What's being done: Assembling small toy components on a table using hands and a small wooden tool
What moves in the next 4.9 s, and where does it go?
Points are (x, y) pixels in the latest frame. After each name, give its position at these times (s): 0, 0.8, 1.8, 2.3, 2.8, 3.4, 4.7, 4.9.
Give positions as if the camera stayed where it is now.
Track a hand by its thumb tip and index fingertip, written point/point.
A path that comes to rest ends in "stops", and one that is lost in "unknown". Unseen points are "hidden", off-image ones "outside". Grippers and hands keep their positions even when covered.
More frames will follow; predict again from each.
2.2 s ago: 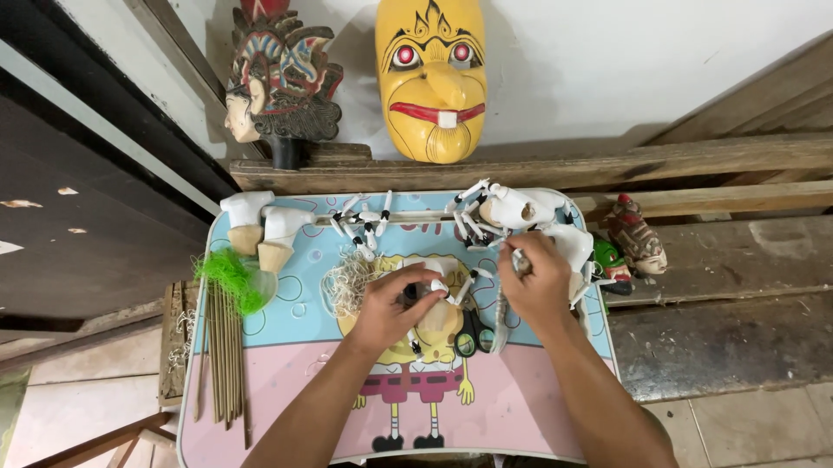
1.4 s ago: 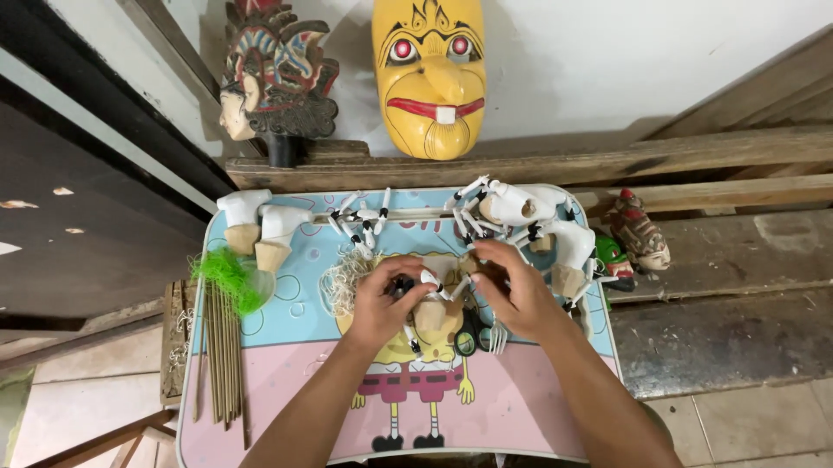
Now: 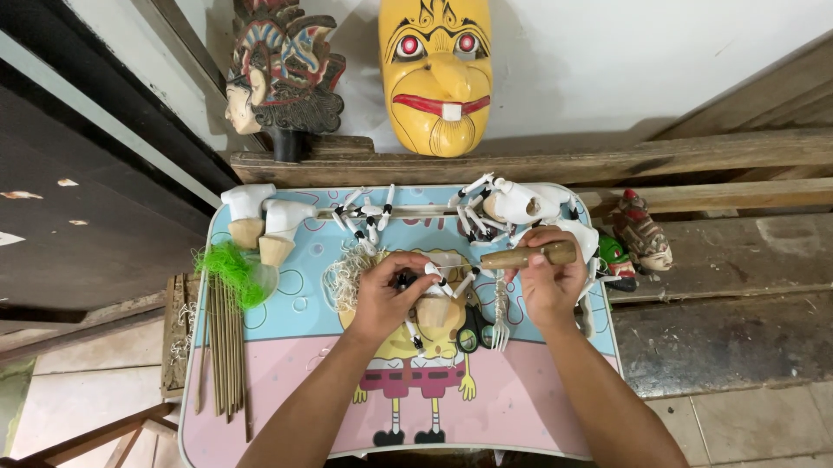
right hand: (538, 252)/(535, 246) (550, 263)/(567, 226) (560, 264)/(567, 218) (547, 263)/(563, 227) (548, 266)/(568, 224) (548, 263)/(571, 221) (551, 259)/(570, 219) (557, 261)/(573, 216)

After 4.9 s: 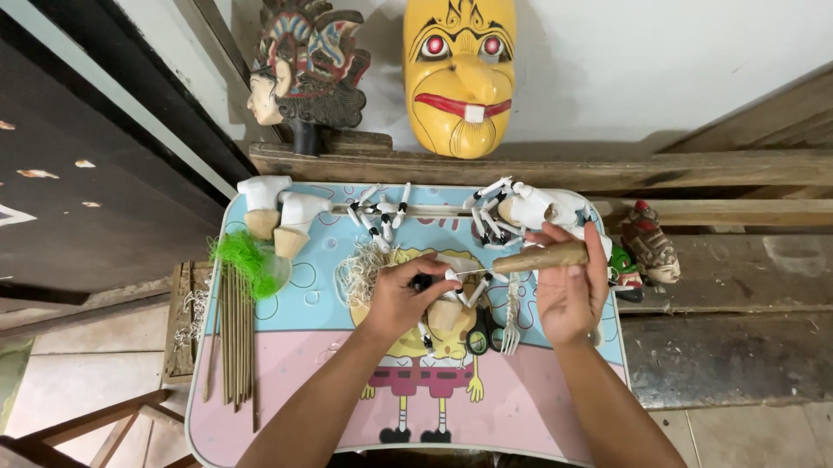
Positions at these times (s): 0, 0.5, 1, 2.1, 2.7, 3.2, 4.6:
right hand: (574, 267)/(592, 223) (565, 265)/(590, 226) (572, 266)/(586, 225) (567, 270)/(583, 231) (567, 268)/(577, 239) (573, 270)/(577, 235) (567, 262)/(574, 231)

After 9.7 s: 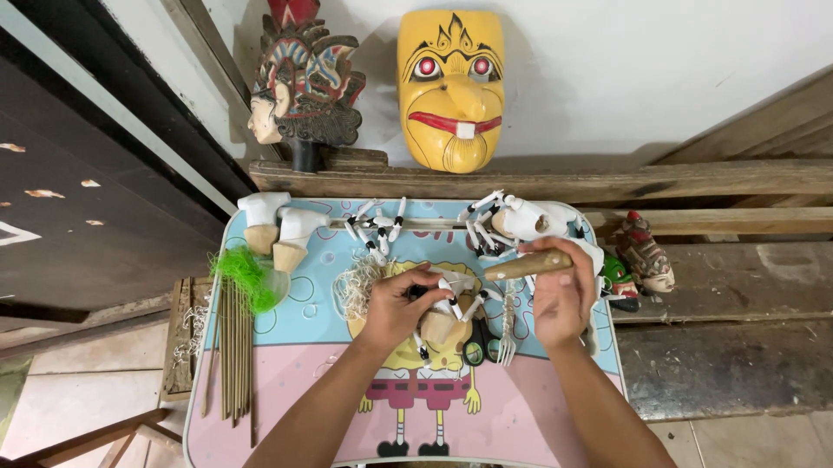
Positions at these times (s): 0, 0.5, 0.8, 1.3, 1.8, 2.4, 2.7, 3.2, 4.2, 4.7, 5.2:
awl with wooden handle: (521, 265) (519, 264) (521, 268) (521, 268) (519, 266) (518, 267) (519, 267) (518, 270) (490, 269) (478, 272) (469, 281)
left hand: (449, 295)/(438, 278) (450, 294)/(438, 278) (449, 294)/(437, 278) (451, 294)/(439, 278) (449, 293)/(437, 277) (449, 293)/(438, 276) (448, 292)/(438, 277) (448, 293)/(438, 276) (416, 268)/(409, 248) (405, 257)/(401, 242) (402, 255)/(400, 252)
right hand: (558, 270)/(555, 243) (555, 269)/(563, 235) (560, 269)/(556, 244) (553, 270)/(549, 247) (559, 271)/(558, 234) (551, 264)/(556, 251) (565, 272)/(555, 238) (563, 268)/(549, 247) (507, 274)/(503, 260) (484, 282)/(490, 261) (472, 293)/(479, 273)

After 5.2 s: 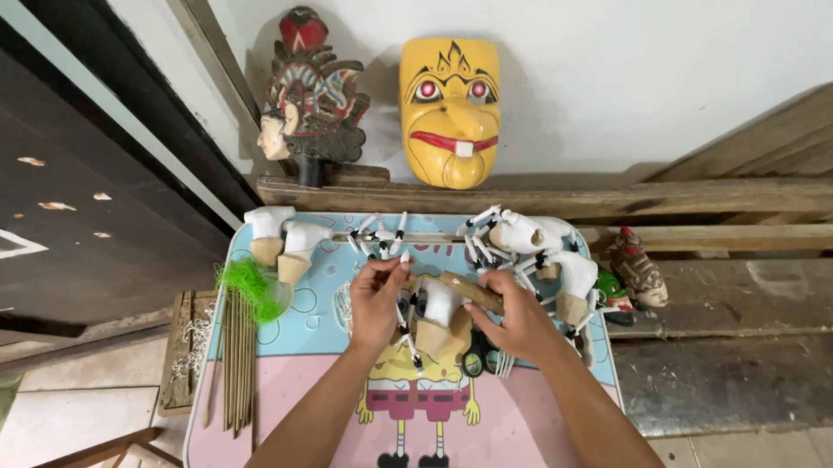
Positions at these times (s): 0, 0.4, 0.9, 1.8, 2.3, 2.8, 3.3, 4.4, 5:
left hand: (406, 264)/(404, 262) (407, 263)/(404, 263) (410, 265)/(406, 264) (413, 266)/(408, 264) (412, 266)/(408, 263) (413, 269)/(409, 267) (415, 270)/(408, 267) (417, 271)/(408, 267) (423, 275)/(413, 272)

